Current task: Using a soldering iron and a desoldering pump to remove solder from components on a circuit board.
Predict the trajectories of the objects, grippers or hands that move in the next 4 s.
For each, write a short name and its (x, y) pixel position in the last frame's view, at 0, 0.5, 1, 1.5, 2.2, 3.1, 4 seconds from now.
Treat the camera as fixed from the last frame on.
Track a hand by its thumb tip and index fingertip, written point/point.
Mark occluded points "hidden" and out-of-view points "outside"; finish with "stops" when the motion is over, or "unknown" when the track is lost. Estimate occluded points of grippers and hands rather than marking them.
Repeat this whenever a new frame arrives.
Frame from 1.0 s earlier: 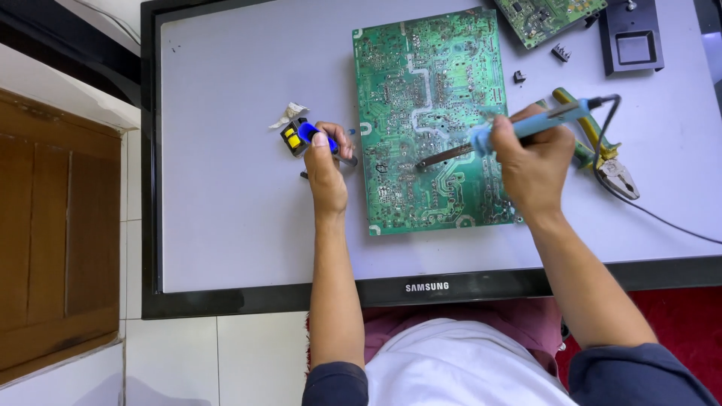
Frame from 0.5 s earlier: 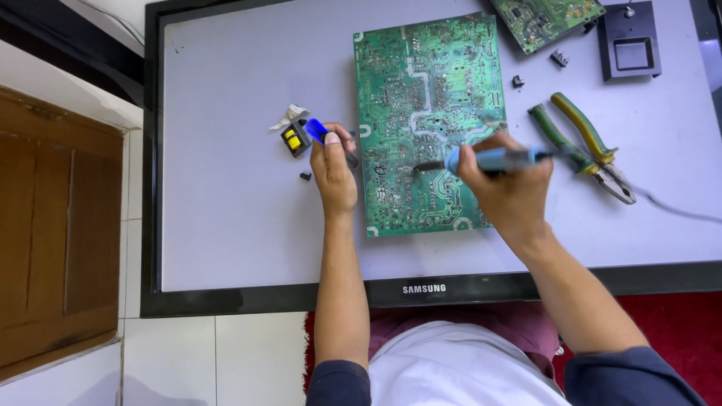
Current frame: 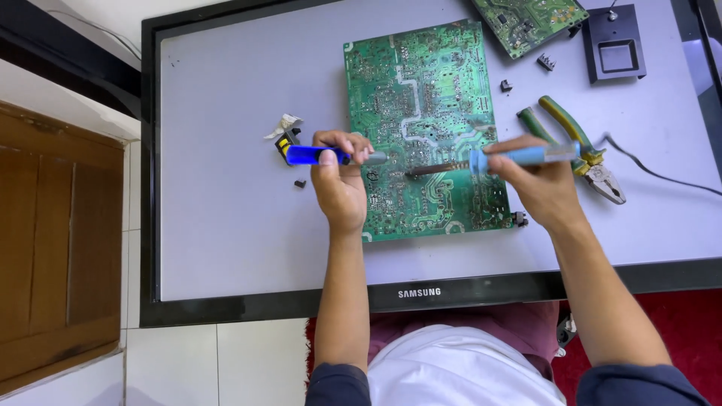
light blue soldering iron: (492, 160) (509, 177) (520, 174) (514, 162) (489, 152) (462, 111) (392, 133)
blue desoldering pump: (335, 157) (356, 160) (375, 156) (306, 160) (311, 158) (300, 165) (292, 168)
left hand: (328, 148)/(348, 152) (355, 155)/(372, 159) (396, 158)/(395, 151) (319, 148)/(314, 146) (297, 145)/(329, 162) (292, 158)/(311, 161) (283, 164)/(300, 161)
right hand: (481, 158)/(482, 151) (507, 184)/(511, 171) (525, 173)/(523, 164) (524, 154)/(516, 153) (487, 140)/(485, 144) (459, 102)/(455, 110) (384, 156)/(395, 157)

